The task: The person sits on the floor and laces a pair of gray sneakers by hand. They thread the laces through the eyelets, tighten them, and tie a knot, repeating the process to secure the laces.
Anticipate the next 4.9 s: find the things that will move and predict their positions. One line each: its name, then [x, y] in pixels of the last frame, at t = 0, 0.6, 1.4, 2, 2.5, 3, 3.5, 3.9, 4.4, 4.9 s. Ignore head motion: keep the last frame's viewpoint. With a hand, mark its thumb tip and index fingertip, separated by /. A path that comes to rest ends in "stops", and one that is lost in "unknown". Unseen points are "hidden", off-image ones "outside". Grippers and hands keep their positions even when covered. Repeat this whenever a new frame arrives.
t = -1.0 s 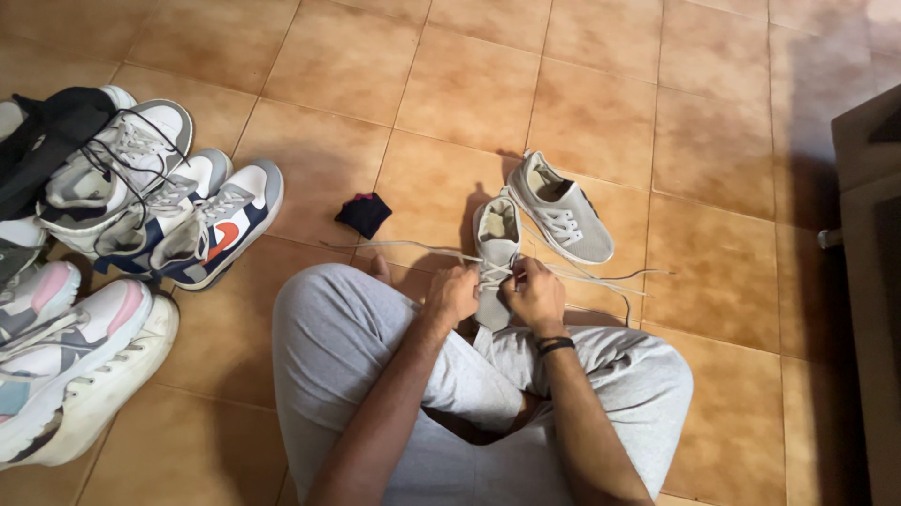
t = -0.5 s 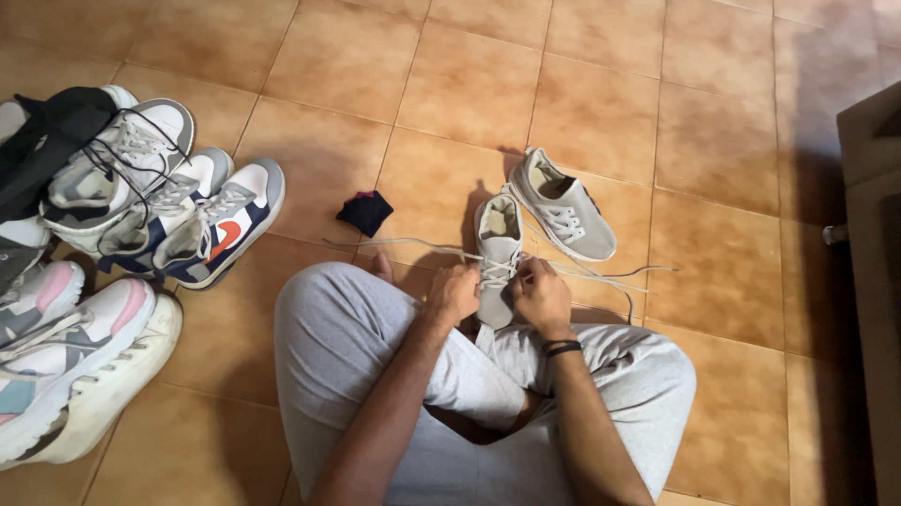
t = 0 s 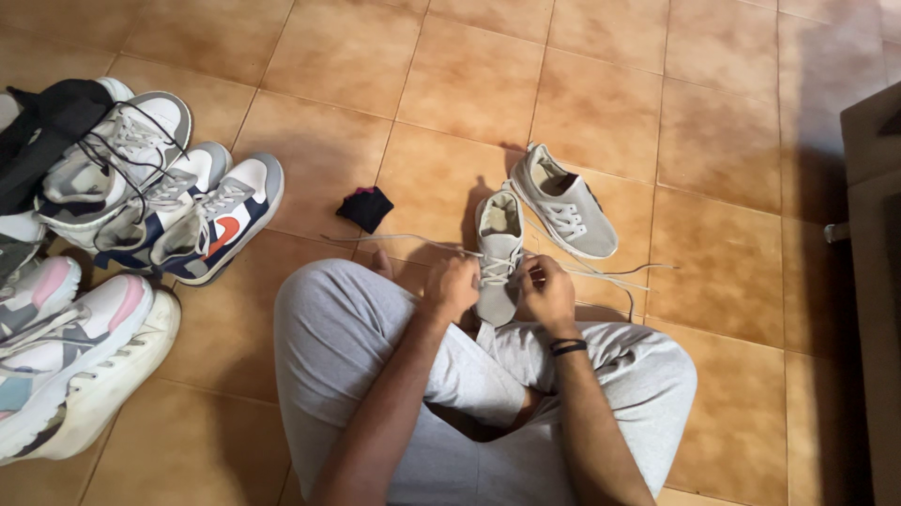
left hand: [476, 277]/[474, 272] [479, 253]/[470, 255] [478, 250]/[469, 251] [483, 251]/[476, 253] [483, 249]/[476, 253] [492, 243]/[490, 222] [495, 236]/[491, 229] [488, 238]/[477, 230] [486, 253]/[479, 251] [484, 251]/[478, 250]
right hand: [523, 273]/[525, 269] [501, 278]/[519, 262] [510, 275]/[519, 265] [511, 275]/[513, 269] [520, 272]/[523, 267] [508, 242]/[496, 219] [498, 239]/[498, 249] [548, 243]/[547, 244] [526, 260]/[528, 267] [535, 263]/[536, 262]

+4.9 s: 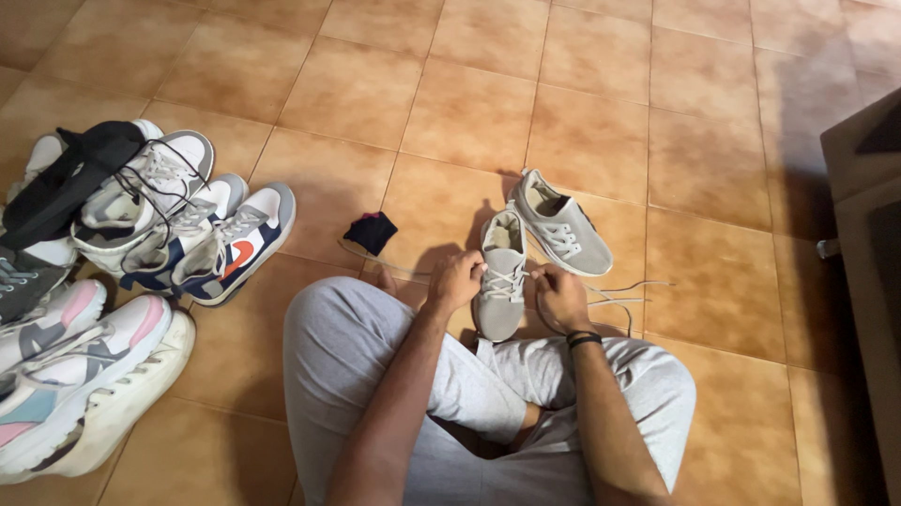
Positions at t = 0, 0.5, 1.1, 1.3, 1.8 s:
left hand: [486, 265]/[480, 264] [486, 265]/[480, 265] [474, 275]/[470, 276] [468, 279]/[466, 279] [458, 273]/[452, 275]
right hand: [535, 276]/[537, 276] [526, 277]/[525, 278] [547, 283]/[546, 284] [552, 290]/[554, 296] [575, 294]/[571, 297]

